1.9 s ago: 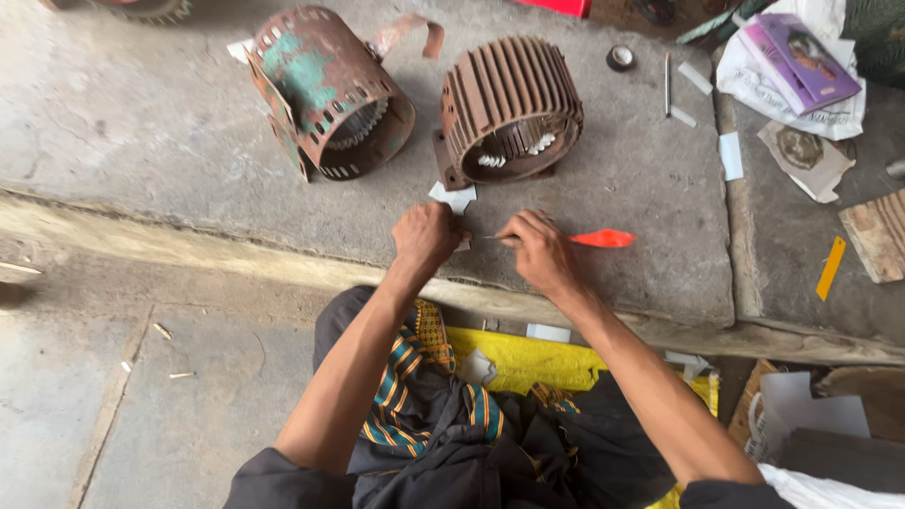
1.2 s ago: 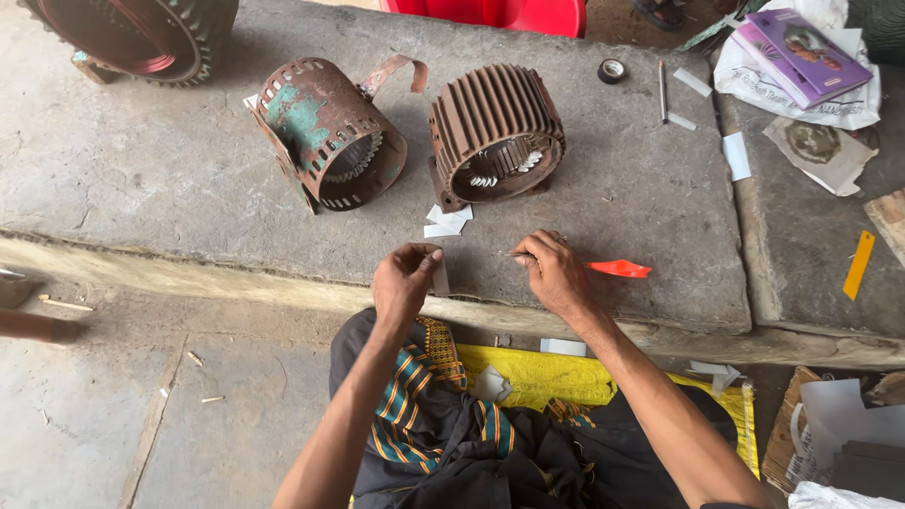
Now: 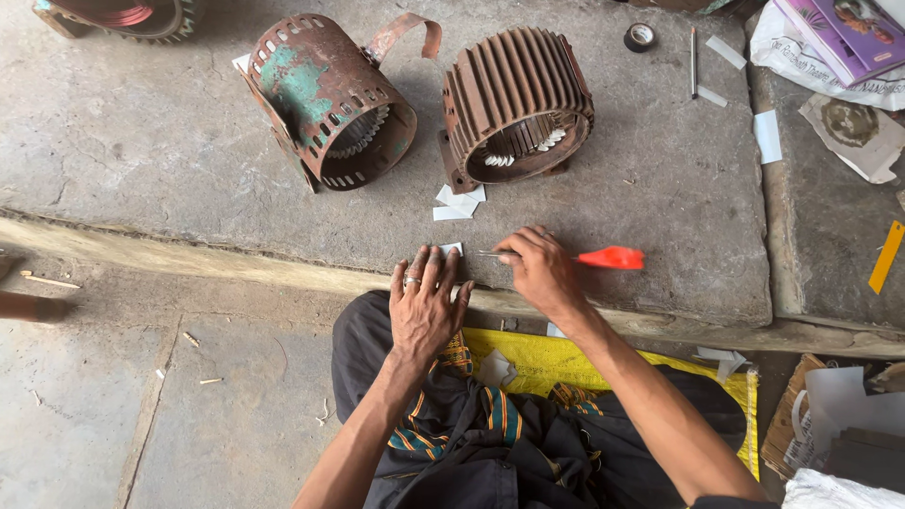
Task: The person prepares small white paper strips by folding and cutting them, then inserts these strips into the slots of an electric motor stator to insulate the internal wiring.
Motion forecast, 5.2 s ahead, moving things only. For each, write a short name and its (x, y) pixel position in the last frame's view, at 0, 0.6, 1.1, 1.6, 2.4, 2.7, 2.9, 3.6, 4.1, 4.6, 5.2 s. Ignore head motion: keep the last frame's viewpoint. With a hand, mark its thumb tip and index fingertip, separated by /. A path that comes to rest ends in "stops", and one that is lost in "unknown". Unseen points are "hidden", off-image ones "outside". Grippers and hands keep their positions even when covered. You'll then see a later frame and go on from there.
orange-handled scissors: (568, 257) (556, 254) (555, 252) (559, 251) (554, 243) (554, 239) (555, 239) (555, 244) (558, 249) (551, 254) (550, 247)
left hand: (468, 284)/(452, 248) (468, 286)/(455, 249) (470, 289)/(457, 251) (473, 289)/(461, 252) (488, 301)/(460, 254) (487, 303)/(460, 253) (488, 302)/(460, 253) (485, 303)/(460, 256) (482, 303)/(457, 256) (457, 283)/(455, 247) (457, 287)/(453, 247)
right hand: (503, 255)/(500, 252) (491, 253)/(491, 244) (488, 250)/(485, 248) (489, 250)/(489, 247) (487, 245)/(486, 240) (490, 247)/(489, 244) (492, 244)/(490, 241) (488, 241)/(489, 237) (488, 244)/(487, 243) (503, 250)/(495, 255) (508, 244)/(493, 250)

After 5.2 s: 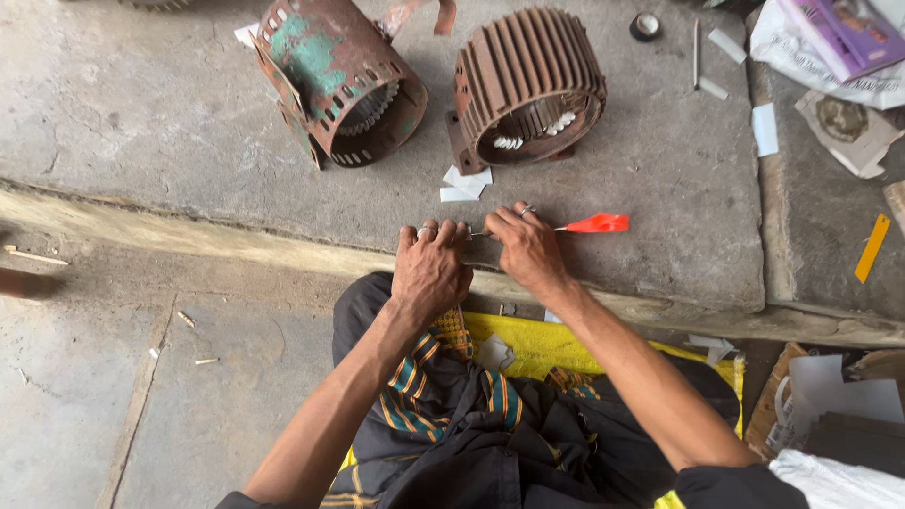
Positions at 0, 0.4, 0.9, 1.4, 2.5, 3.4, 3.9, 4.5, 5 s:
orange-handled scissors: (554, 229) (557, 229) (548, 221) (549, 224) (547, 224) (506, 210) (498, 213) (490, 199) (618, 253)
small white paper strip: (452, 232) (457, 235) (457, 231) (455, 229) (454, 230) (427, 228) (419, 235) (416, 233) (419, 259)
left hand: (463, 267)/(459, 227) (462, 268)/(458, 227) (460, 270)/(464, 226) (460, 268)/(468, 223) (459, 269)/(466, 223) (430, 271)/(429, 220) (429, 291)/(420, 235) (434, 287)/(428, 233) (406, 282)/(425, 252)
right hand: (513, 226)/(497, 231) (499, 235)/(496, 241) (510, 235)/(489, 231) (507, 247)/(482, 229) (505, 245)/(483, 234) (474, 235)/(456, 233) (475, 224)/(452, 229) (463, 216)/(446, 217) (563, 248)/(556, 214)

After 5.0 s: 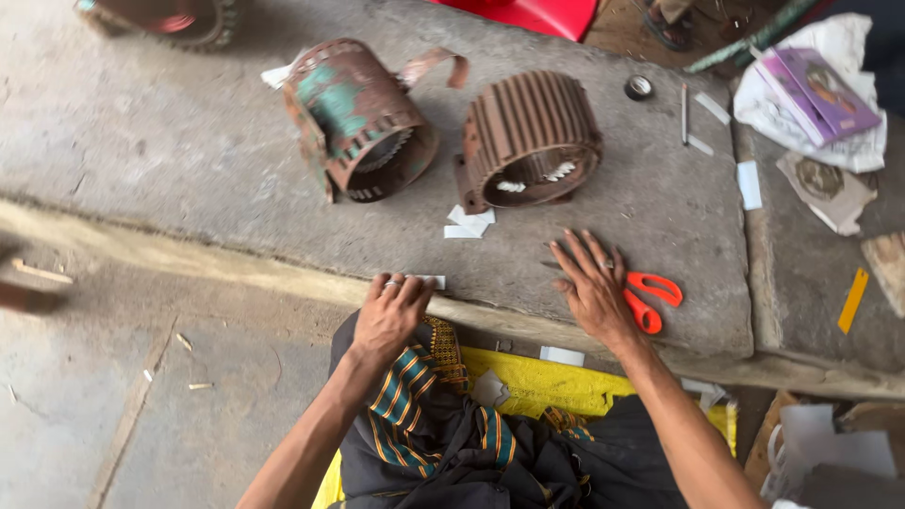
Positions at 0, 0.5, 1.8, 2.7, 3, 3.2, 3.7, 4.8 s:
orange-handled scissors: (617, 283) (650, 263) stops
small white paper strip: (426, 283) (507, 333) (504, 307) (530, 329) (537, 330) (541, 329) (540, 334) (553, 332)
left hand: (412, 304)/(431, 276) (506, 333)/(507, 335) (501, 315)/(498, 296) (530, 343)/(534, 325) (527, 338)/(529, 322) (524, 344)/(528, 313) (520, 345)/(523, 318) (530, 338)/(530, 325)
right hand: (565, 276)/(558, 244) (524, 345)/(512, 336) (515, 332)/(521, 329) (540, 340)/(542, 330) (535, 345)/(542, 321) (539, 344)/(544, 323) (545, 351)/(552, 330) (547, 340)/(556, 325)

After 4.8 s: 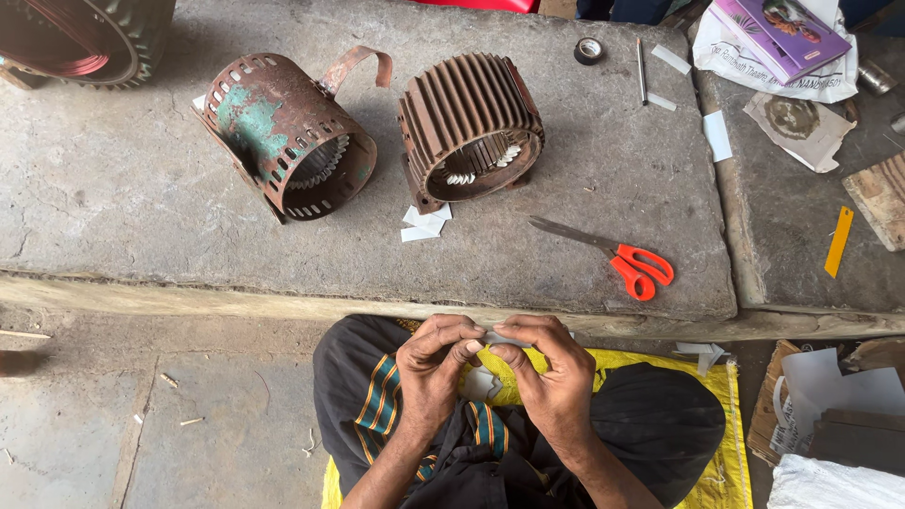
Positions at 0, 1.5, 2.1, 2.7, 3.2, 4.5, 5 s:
small white paper strip: (502, 338) (495, 347) (487, 274) (488, 175) (490, 171) (488, 173) (492, 181)
left hand: (481, 347)/(480, 333) (489, 352)/(490, 343) (460, 300)/(459, 280) (371, 209)/(369, 203) (372, 210)/(373, 206) stops
right hand: (493, 349)/(502, 332) (501, 354)/(508, 346) (498, 278)/(498, 274) (494, 181)/(498, 178) (496, 176)/(501, 172) (491, 180)/(499, 171) (490, 192)/(502, 179)

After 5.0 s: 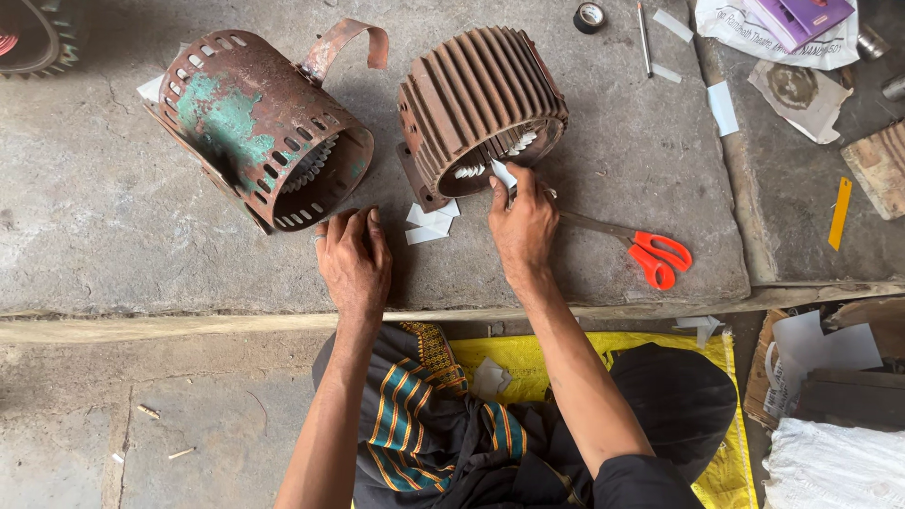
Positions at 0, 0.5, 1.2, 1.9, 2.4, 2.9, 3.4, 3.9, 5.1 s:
small white paper strip: (502, 173) (498, 171) (493, 169) (492, 170) (492, 170) (488, 173) (488, 173) (482, 173) hidden
left hand: (374, 215)/(370, 211) (372, 214)/(368, 211) (374, 214)/(368, 211) (394, 181)/(395, 151) (488, 3)/(447, 39) (414, 20)/(410, 48) (395, 33)/(395, 46) (401, 54)/(402, 61) (428, 62)/(428, 68)
right hand: (497, 183)/(511, 169) (492, 183)/(509, 166) (496, 181)/(507, 167) (510, 183)/(560, 151) (497, 176)/(522, 155) (489, 175)/(519, 154) (489, 179)/(523, 153) (482, 173)/(515, 160) (487, 174)/(522, 154)

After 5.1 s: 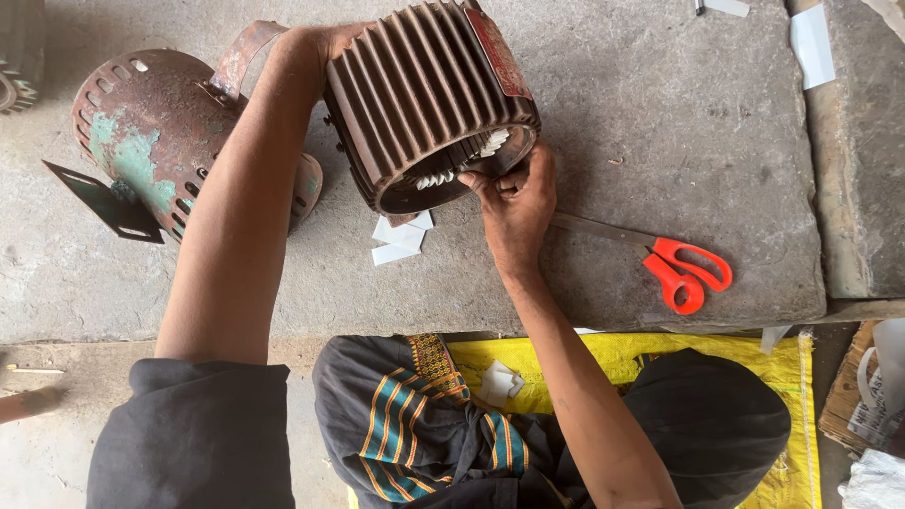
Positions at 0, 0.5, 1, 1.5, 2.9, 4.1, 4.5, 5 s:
left hand: (409, 13)/(416, 18) (397, 24)/(403, 26) (393, 26)/(400, 26) (395, 28)/(401, 26) (404, 164)/(406, 153) (458, 26)/(464, 21) (464, 10)/(470, 3) (463, 9)/outside
right hand: (459, 174)/(511, 140) (459, 168)/(508, 150) (458, 168)/(508, 144) (459, 174)/(508, 150) (486, 190)/(484, 186) (492, 181)/(501, 176) (486, 188)/(494, 178) (490, 187)/(494, 180)

